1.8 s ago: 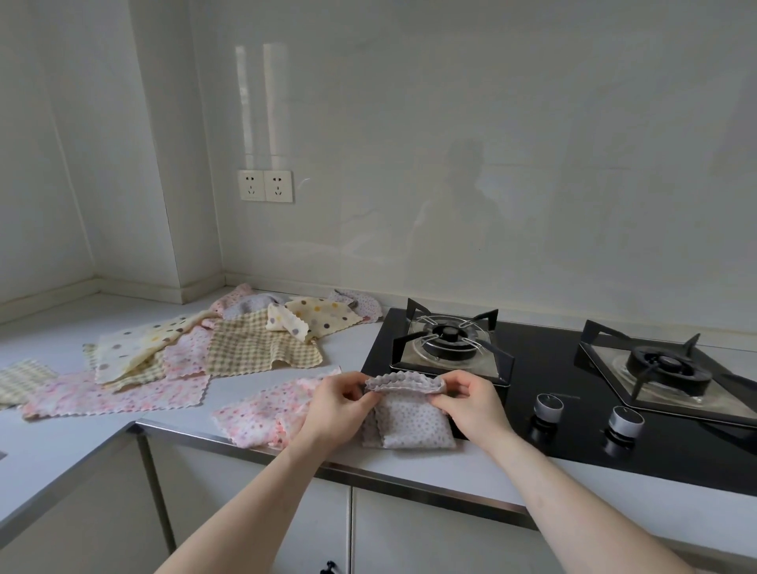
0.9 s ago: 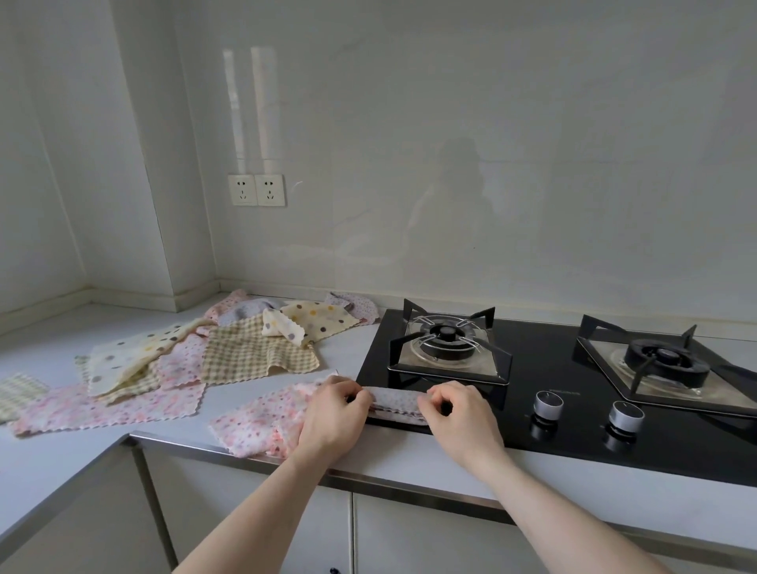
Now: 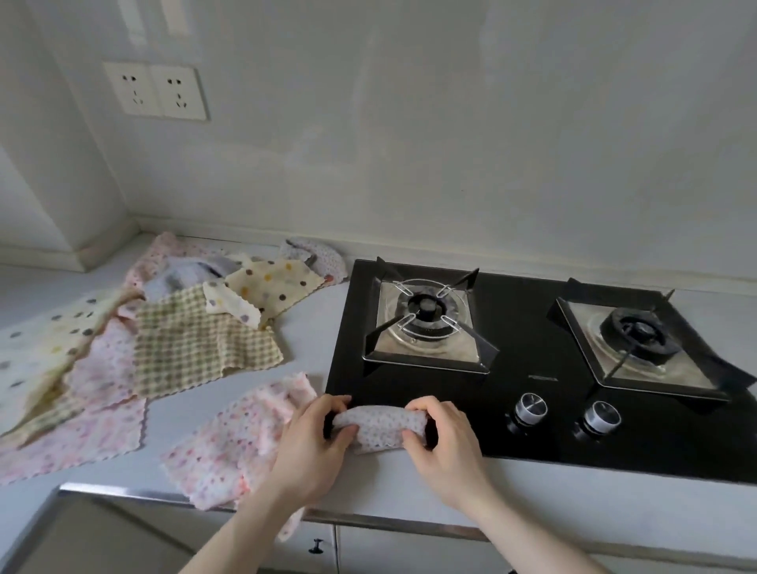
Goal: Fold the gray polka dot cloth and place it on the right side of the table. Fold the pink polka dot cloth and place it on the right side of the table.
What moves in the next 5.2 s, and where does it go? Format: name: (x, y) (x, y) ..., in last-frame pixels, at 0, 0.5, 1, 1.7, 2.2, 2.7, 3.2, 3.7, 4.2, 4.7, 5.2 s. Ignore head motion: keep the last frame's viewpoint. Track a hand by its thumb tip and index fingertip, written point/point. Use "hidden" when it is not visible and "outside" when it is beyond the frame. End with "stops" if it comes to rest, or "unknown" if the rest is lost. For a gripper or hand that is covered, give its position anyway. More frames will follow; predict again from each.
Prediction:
gray polka dot cloth: (380, 426) (403, 414) outside outside outside outside outside outside outside hidden hidden
left hand: (353, 424)/(352, 409) (352, 407)/(332, 395) (655, 356)/(609, 380) outside outside outside outside outside outside outside outside
right hand: (403, 434)/(405, 416) (448, 439)/(442, 405) outside outside outside outside outside outside outside outside outside/(700, 412)

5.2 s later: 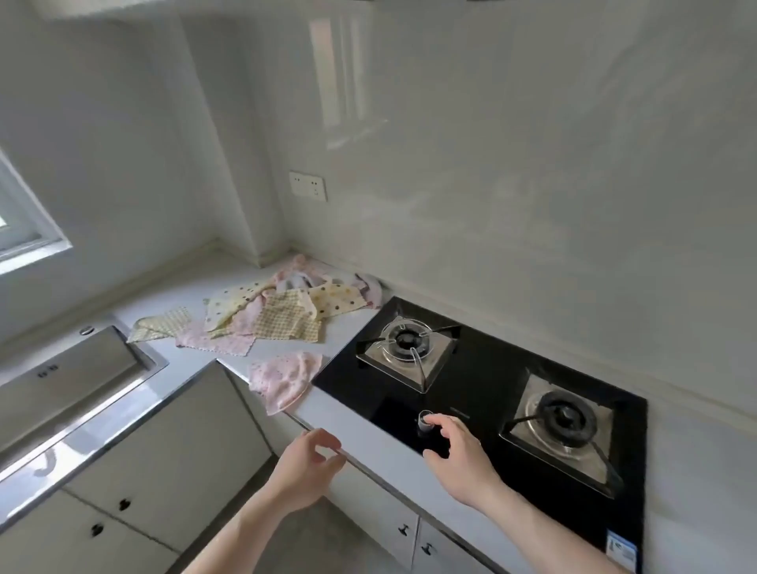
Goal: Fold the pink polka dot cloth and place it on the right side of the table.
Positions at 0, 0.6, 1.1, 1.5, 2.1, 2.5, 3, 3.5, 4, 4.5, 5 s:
pink polka dot cloth: (284, 379) (284, 379) (284, 379) (283, 376) (292, 359) (284, 364) (273, 379) (274, 398) (292, 363) (312, 411) (323, 398)
left hand: (343, 456)/(343, 448) (247, 399)/(246, 394) (223, 386)/(237, 381) (250, 385)/(263, 369) (261, 368)/(270, 355) (252, 380)/(265, 363) (241, 373)/(227, 380) (233, 404)/(221, 393) (251, 347)/(234, 351) (261, 416)/(247, 417) (273, 384)/(278, 384)
right hand: (428, 451)/(423, 420) (317, 396)/(314, 379) (254, 401)/(258, 385) (254, 400)/(269, 378) (275, 385)/(277, 384) (276, 377)/(277, 380) (267, 362)/(265, 367) (287, 369)/(294, 379) (318, 346)/(313, 347) (330, 420)/(324, 423) (339, 394)/(340, 394)

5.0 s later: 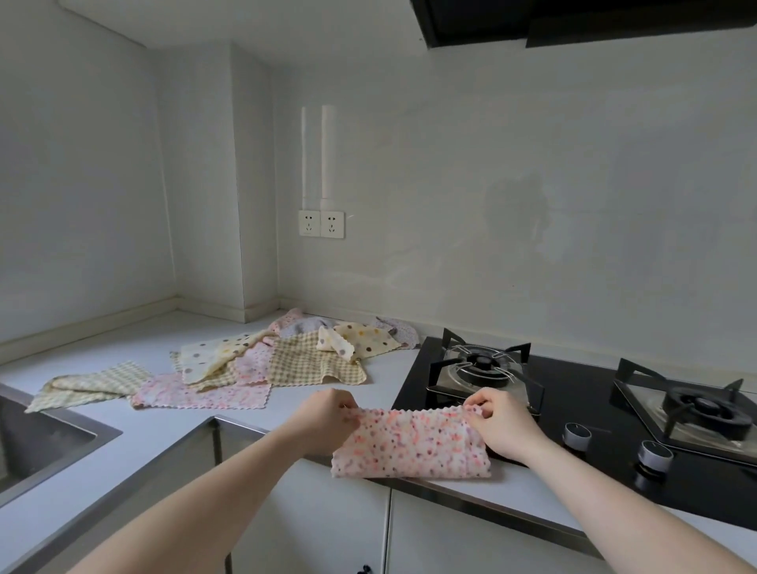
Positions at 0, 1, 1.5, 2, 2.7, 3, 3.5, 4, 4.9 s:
pink polka dot cloth: (412, 444) (414, 445) (396, 438) (375, 446) (375, 446) (379, 431) (372, 421) stops
left hand: (354, 411)/(357, 415) (351, 416)/(346, 418) (335, 420)/(351, 417) (326, 421)/(349, 415) (353, 422)/(346, 422) (360, 417)/(353, 415) (345, 415)/(352, 411) (339, 405)/(349, 412) (355, 414)/(343, 383)
right hand: (463, 409)/(462, 409) (457, 423)/(460, 421) (418, 384)/(419, 386) (352, 412)/(354, 405) (387, 427)/(387, 419) (391, 409)/(395, 405) (400, 417)/(392, 406) (384, 423)/(391, 433) (383, 432)/(386, 412)

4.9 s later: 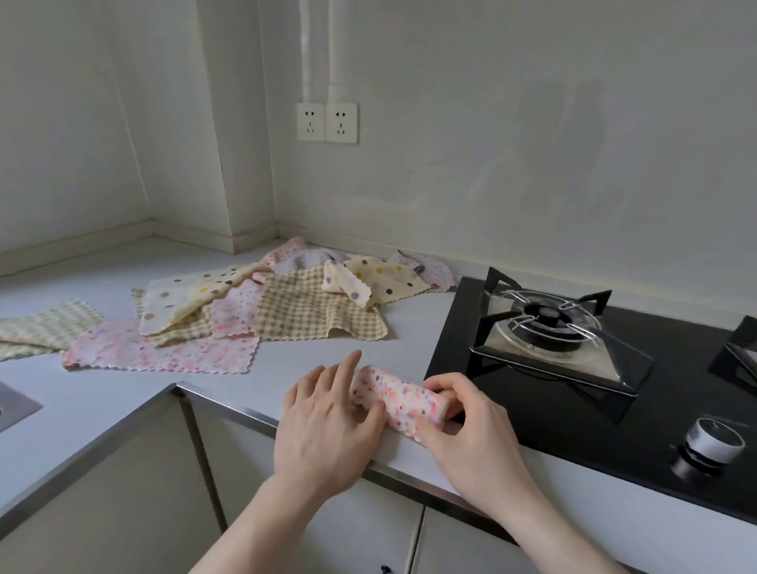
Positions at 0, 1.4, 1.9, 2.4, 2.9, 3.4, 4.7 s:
pink polka dot cloth: (399, 401) hidden hidden hidden hidden hidden outside
left hand: (375, 395)/(356, 346) outside unknown

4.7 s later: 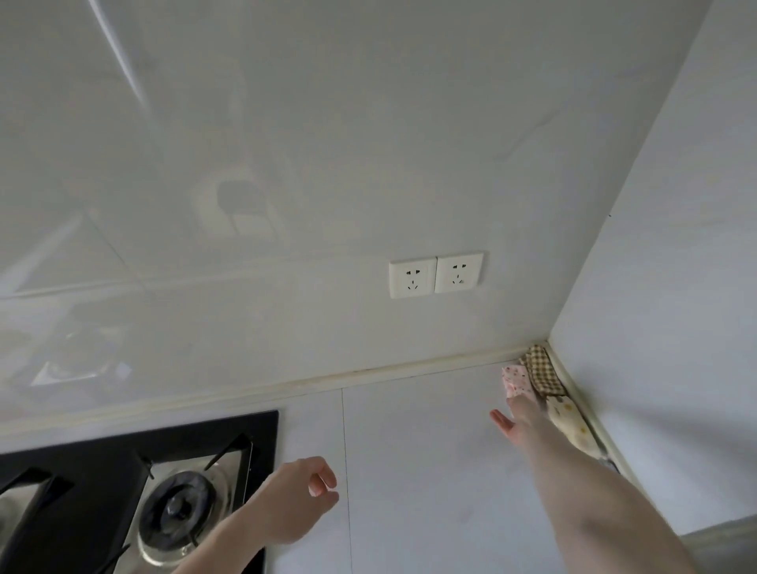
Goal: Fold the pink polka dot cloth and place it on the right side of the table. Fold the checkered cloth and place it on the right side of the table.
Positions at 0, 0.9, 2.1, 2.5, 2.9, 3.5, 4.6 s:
pink polka dot cloth: (517, 385) (465, 470) hidden hidden hidden hidden hidden
left hand: (334, 495)/(332, 492) outside outside outside outside outside outside
right hand: (512, 402)/(512, 395) outside/(273, 554) outside outside outside outside outside

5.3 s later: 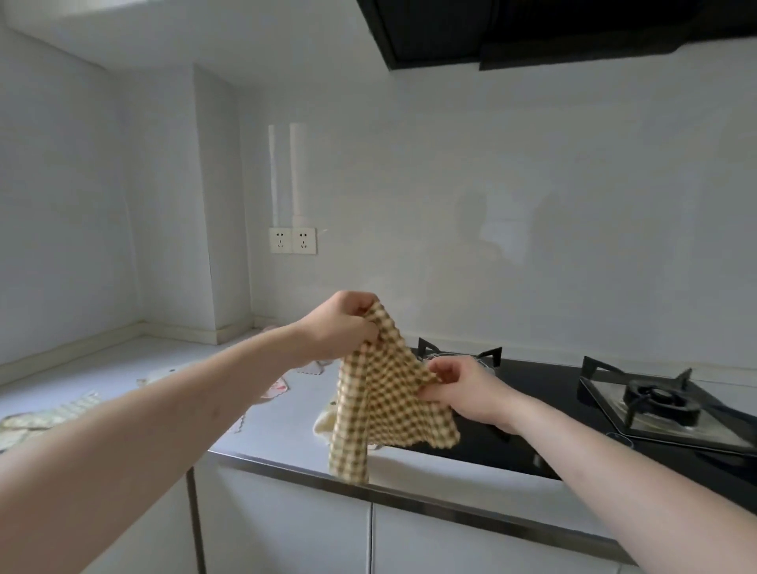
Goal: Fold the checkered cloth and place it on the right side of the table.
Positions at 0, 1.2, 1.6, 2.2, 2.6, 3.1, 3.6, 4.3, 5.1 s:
olive checkered cloth: (384, 396) (467, 482) (465, 469) (449, 466) (451, 468) (458, 467) (470, 460) (439, 467) (436, 472)
left hand: (373, 337)/(375, 334) (414, 486)/(375, 481) (405, 446)/(382, 455) (398, 440)/(395, 430) (404, 437)/(397, 437) (401, 438)/(397, 440) (402, 435)/(399, 437) (384, 434)/(394, 428) (419, 452)/(401, 439)
right hand: (412, 393)/(413, 388) (544, 498)/(543, 502) (522, 449)/(521, 429) (501, 436)/(504, 413) (499, 437)/(505, 421) (505, 446)/(506, 452) (504, 423)/(510, 403) (434, 435)/(434, 391) (442, 448)/(453, 423)

